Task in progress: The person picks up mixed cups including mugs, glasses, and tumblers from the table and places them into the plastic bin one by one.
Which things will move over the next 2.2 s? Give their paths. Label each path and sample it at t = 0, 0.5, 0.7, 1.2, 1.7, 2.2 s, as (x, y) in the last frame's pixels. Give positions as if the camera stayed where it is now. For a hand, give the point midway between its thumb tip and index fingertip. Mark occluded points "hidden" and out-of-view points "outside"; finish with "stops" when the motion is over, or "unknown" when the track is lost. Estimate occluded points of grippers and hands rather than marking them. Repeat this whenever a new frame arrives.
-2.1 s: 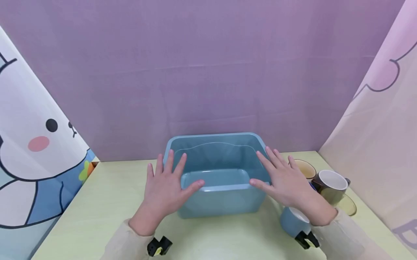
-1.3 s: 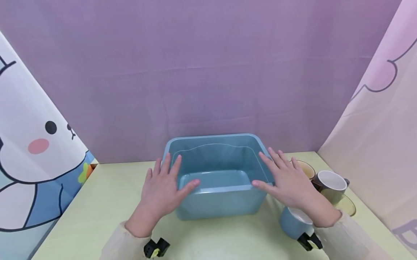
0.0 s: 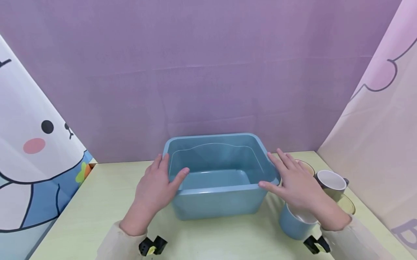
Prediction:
left hand: (175, 162) (173, 161) (171, 162) (170, 161) (169, 164) (166, 164)
right hand: (264, 168) (268, 169) (270, 170) (275, 173) (279, 176) (282, 179)

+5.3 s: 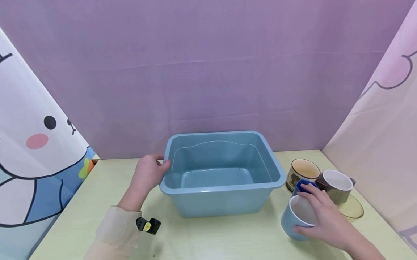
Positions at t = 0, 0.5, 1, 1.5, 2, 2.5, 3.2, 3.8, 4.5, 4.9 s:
light blue mug with white inside: (298, 218) (293, 219) (293, 219) (293, 221) (293, 219) (295, 218) (297, 213) (299, 208) (301, 202) (301, 198)
right hand: (294, 213) (288, 212) (287, 214) (288, 214) (287, 213) (290, 212) (291, 205) (293, 200) (295, 193) (294, 188)

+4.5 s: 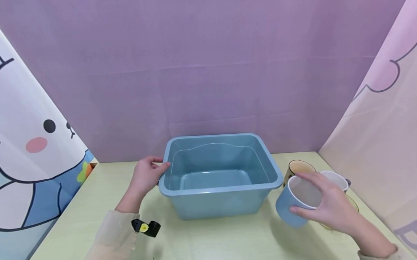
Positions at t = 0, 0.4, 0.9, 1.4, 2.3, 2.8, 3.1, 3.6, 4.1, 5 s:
light blue mug with white inside: (298, 201) (298, 197) (300, 192) (303, 187) (300, 176) (286, 172) (285, 172) (285, 170) (285, 170) (282, 167)
right hand: (292, 192) (291, 188) (293, 184) (297, 179) (293, 167) (279, 160) stops

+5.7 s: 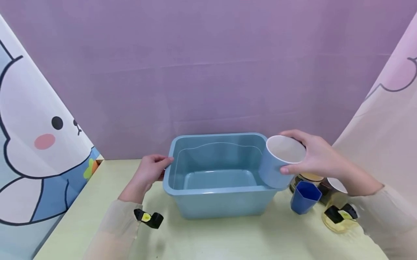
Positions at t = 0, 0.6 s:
light blue mug with white inside: (281, 162) (270, 159)
right hand: (277, 153) (265, 152)

